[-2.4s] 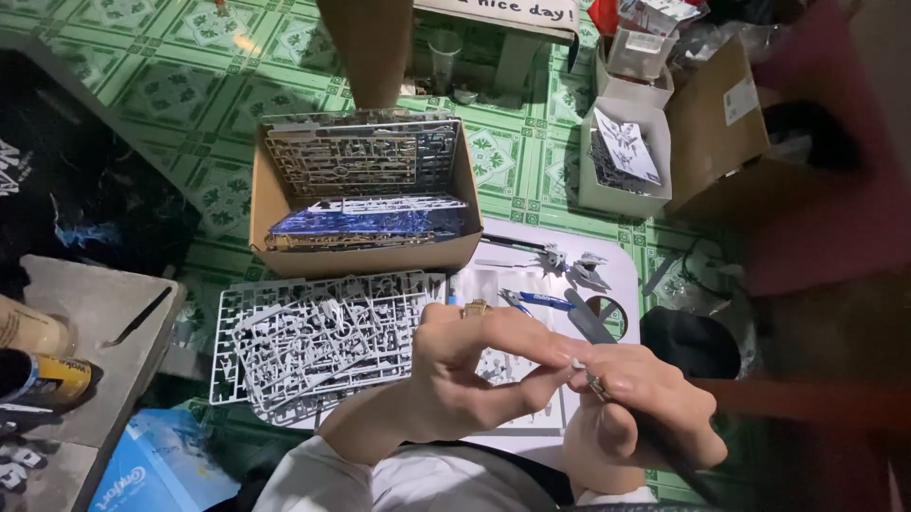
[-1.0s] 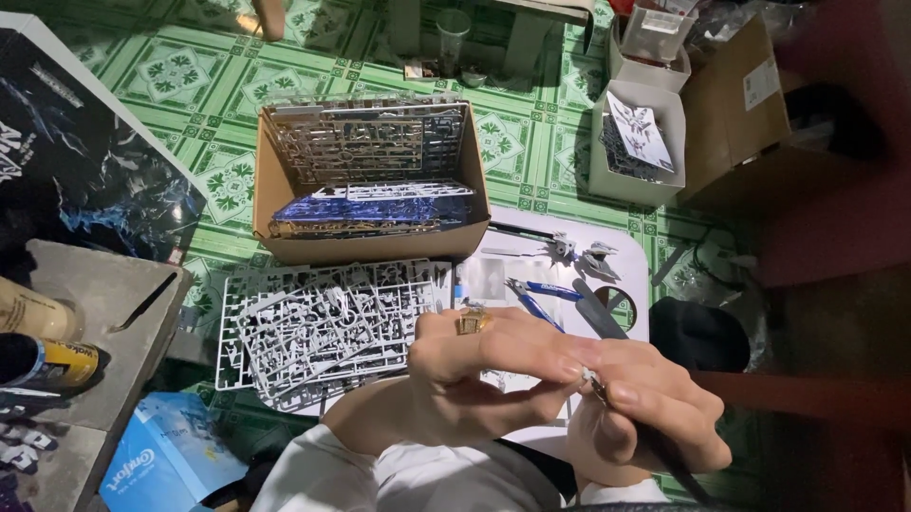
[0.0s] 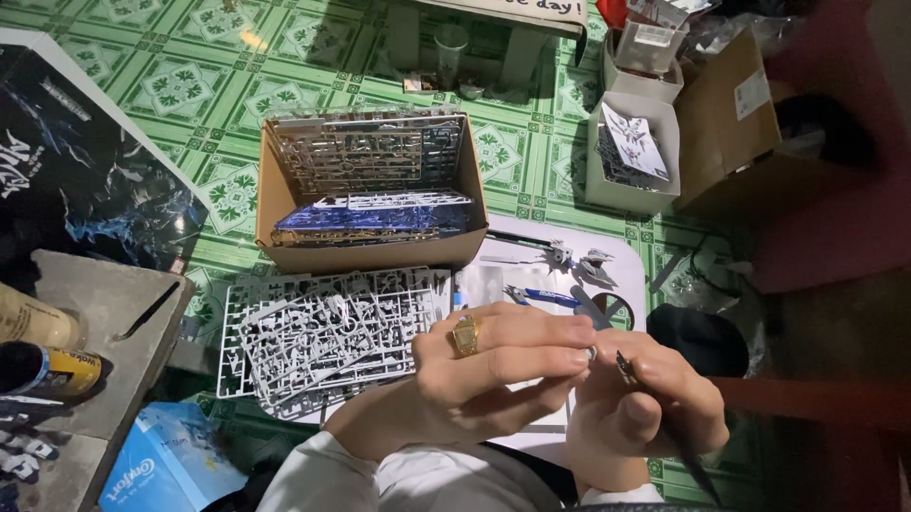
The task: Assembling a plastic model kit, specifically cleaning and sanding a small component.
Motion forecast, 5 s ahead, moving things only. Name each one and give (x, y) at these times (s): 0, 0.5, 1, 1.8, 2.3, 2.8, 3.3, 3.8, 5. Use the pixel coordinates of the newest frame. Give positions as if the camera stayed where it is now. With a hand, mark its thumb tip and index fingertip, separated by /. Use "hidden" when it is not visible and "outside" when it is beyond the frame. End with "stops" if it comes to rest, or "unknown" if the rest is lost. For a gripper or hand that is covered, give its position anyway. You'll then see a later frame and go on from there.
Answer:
black hobby knife: (672, 432) (671, 424) (657, 425) (658, 419) (682, 354) (705, 341) (726, 328) (745, 317) (689, 401)
tiny white model part: (591, 354) (580, 363) (577, 349) (584, 340) (545, 322) hidden hidden hidden hidden
left hand: (574, 379)/(579, 356) (573, 377)/(575, 355) (570, 358)/(572, 341) (578, 343)/(575, 341) (541, 333)/(535, 322) (516, 349)/(506, 351) (477, 329)/(490, 342) (522, 335)/(522, 331) (594, 329)/(602, 314)
right hand: (653, 407)/(648, 373) (648, 396)/(639, 364) (634, 399)/(623, 367) (640, 382)/(622, 362) (715, 380)/(700, 352) (764, 418)/(715, 334) (763, 403)/(711, 326) (775, 348)/(749, 297) (663, 355)/(649, 330)

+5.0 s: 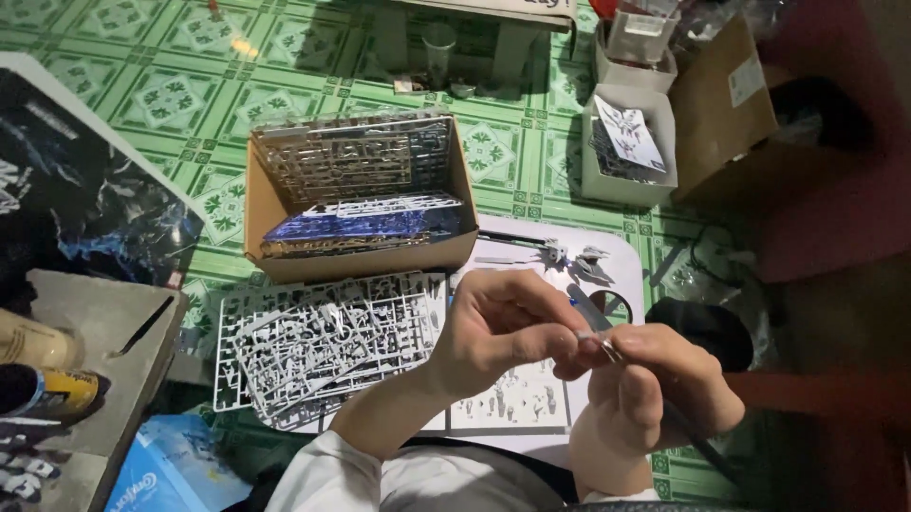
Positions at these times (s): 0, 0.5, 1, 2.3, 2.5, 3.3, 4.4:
black hobby knife: (669, 412) (672, 424) (667, 424) (672, 413) (672, 412) (653, 414) (635, 412)
tiny white model part: (587, 336) (584, 346) (582, 345) (573, 331) (577, 331) (564, 336) (563, 335)
left hand: (568, 345)/(577, 329) (567, 353)/(571, 337) (551, 352)/(569, 333) (566, 339)/(556, 322) (563, 339)/(565, 322) (561, 354)/(553, 337) (565, 351)/(542, 347)
right hand: (642, 366)/(629, 340) (641, 375)/(626, 347) (637, 376)/(621, 349) (652, 369)/(636, 338) (657, 368)/(640, 337) (621, 376)/(612, 349) (608, 373)/(605, 349)

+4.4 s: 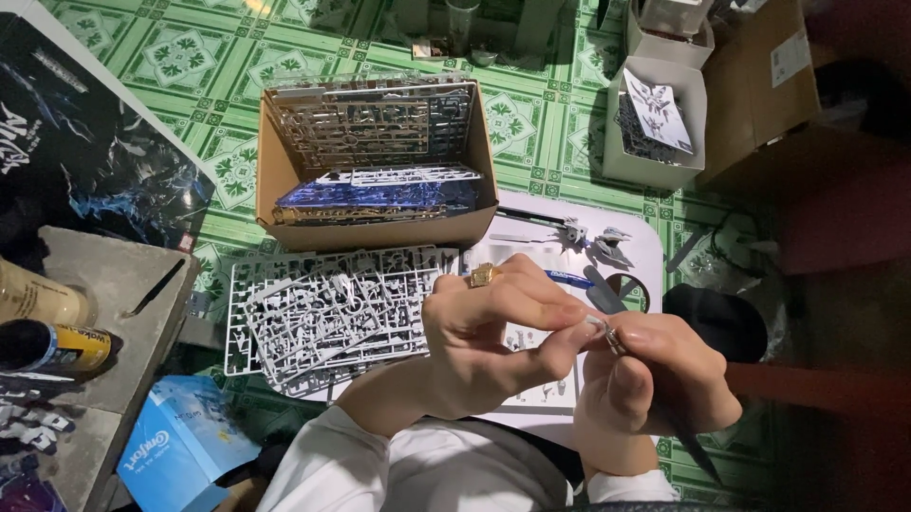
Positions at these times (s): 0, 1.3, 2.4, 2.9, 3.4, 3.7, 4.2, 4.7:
black hobby knife: (663, 407) (678, 388) (693, 386) (685, 407) (679, 406) (677, 401) (682, 415) (674, 424)
tiny white model part: (594, 323) (615, 328) (615, 330) (605, 337) (613, 348) (615, 340) (601, 334) (596, 346)
left hand: (594, 339)/(571, 335) (594, 343)/(604, 319) (596, 345)/(606, 321) (585, 345)/(593, 326) (602, 358)/(608, 341) (606, 356)/(612, 330) (583, 330)/(596, 321) (579, 339)/(595, 332)
right hand: (638, 364)/(634, 339) (630, 329)/(652, 321) (650, 333)/(661, 317) (645, 362)/(662, 344) (620, 339)/(657, 341) (627, 335)/(659, 333) (628, 363)/(632, 343) (619, 368)/(636, 344)

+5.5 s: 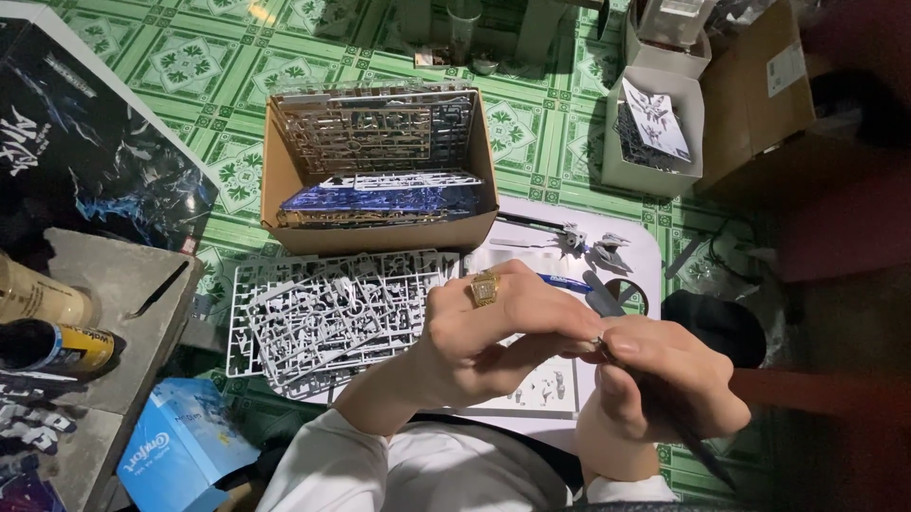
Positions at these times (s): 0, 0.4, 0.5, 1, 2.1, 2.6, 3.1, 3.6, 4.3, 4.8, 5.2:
black hobby knife: (665, 412) (665, 413) (664, 412) (664, 412) (666, 409) (703, 430) hidden hidden (552, 365) stops
tiny white model part: (595, 341) (598, 341) (598, 341) (598, 338) (596, 334) (577, 317) (466, 267) (455, 277) (399, 268) (536, 302) (578, 306)
dark gray sanding stick: (602, 296) (602, 296) (602, 296) (602, 296) (602, 296) (602, 296) (602, 296) (602, 296) (606, 300) (627, 317) (644, 346)
left hand: (573, 337)/(592, 329) (573, 335)/(593, 327) (571, 333)/(593, 329) (570, 329)/(592, 325) (566, 325)/(591, 319) (570, 322)/(575, 307) (462, 277)/(451, 270) (451, 293)/(435, 273) (404, 272)/(394, 263) (523, 308)/(535, 294) (564, 319)/(571, 306)
right hand: (619, 367)/(629, 341) (622, 368)/(629, 345) (623, 371)/(626, 348) (615, 366)/(624, 343) (615, 359)/(624, 337) (661, 365)/(649, 368) unknown

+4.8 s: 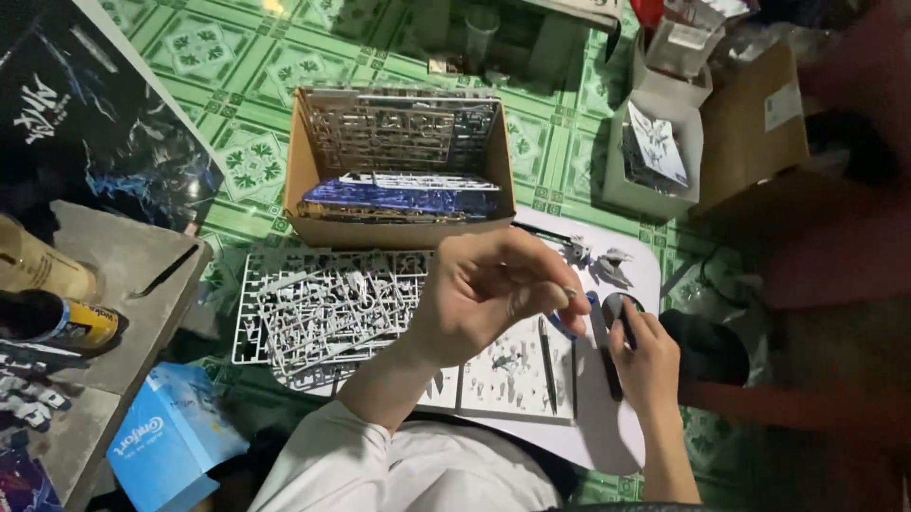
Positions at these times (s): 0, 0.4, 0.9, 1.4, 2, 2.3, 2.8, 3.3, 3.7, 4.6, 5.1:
tiny white model part: (569, 293) (607, 300) (569, 274) (594, 288) (614, 305) (614, 302) (620, 301) (620, 300) (624, 302) (624, 294) (619, 277)
dark gray sanding stick: (625, 324) (657, 344) (597, 326) (630, 299) (623, 318) (622, 315) (624, 310) (623, 311) (646, 326) (642, 316) (625, 304)
left hand: (557, 297)/(569, 286) (594, 311)/(599, 300) (569, 275)/(569, 268) (586, 295)/(589, 286) (604, 309)/(608, 297) (605, 303)/(609, 296) (610, 301)/(614, 294) (610, 302)/(614, 295) (617, 307)/(620, 299) (615, 298)/(613, 298) (609, 282)/(610, 279)
right hand: (620, 324)/(625, 300) (671, 336)/(636, 308) (586, 331)/(596, 334) (633, 312)/(634, 303) (634, 332)/(633, 311) (635, 324)/(630, 311) (638, 323)/(635, 307) (635, 323)/(634, 308) (653, 342)/(655, 320) (628, 336)/(658, 288) (619, 331)/(635, 284)

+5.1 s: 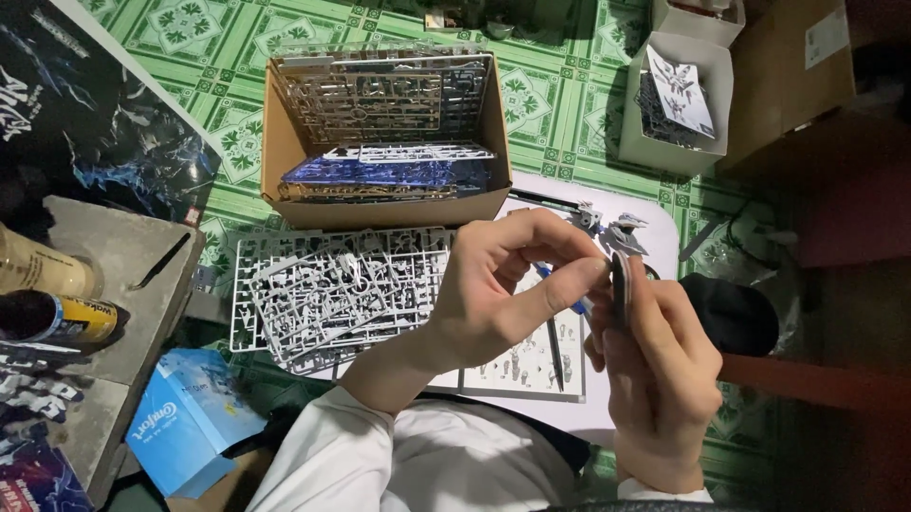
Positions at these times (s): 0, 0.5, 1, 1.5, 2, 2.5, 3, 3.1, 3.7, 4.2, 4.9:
tiny white model part: (608, 266) (592, 252) (593, 239) (600, 269) (626, 337) (633, 331) (632, 338) (627, 335) (624, 321) (624, 312) (639, 326)
dark gray sanding stick: (621, 292) (606, 279) (604, 261) (656, 293) (678, 335) (691, 333) (697, 351) (688, 362) (639, 344) (633, 323) (665, 328)
left hand: (595, 273)/(599, 268) (578, 265)/(589, 255) (580, 249)/(587, 241) (589, 275)/(598, 272) (617, 331)/(626, 326) (623, 330)/(628, 324) (622, 340)/(627, 336) (620, 341)/(619, 336) (609, 329)/(611, 322) (607, 321)/(611, 313) (624, 330)/(631, 327)
right hand: (615, 321)/(632, 269) (601, 298)/(607, 258) (605, 285)/(609, 241) (653, 305)/(658, 246) (657, 348)/(642, 295) (655, 341)/(641, 304) (727, 363)/(708, 283) (720, 374)/(705, 314) (656, 370)/(645, 318) (651, 351)/(644, 300) (669, 357)/(692, 285)

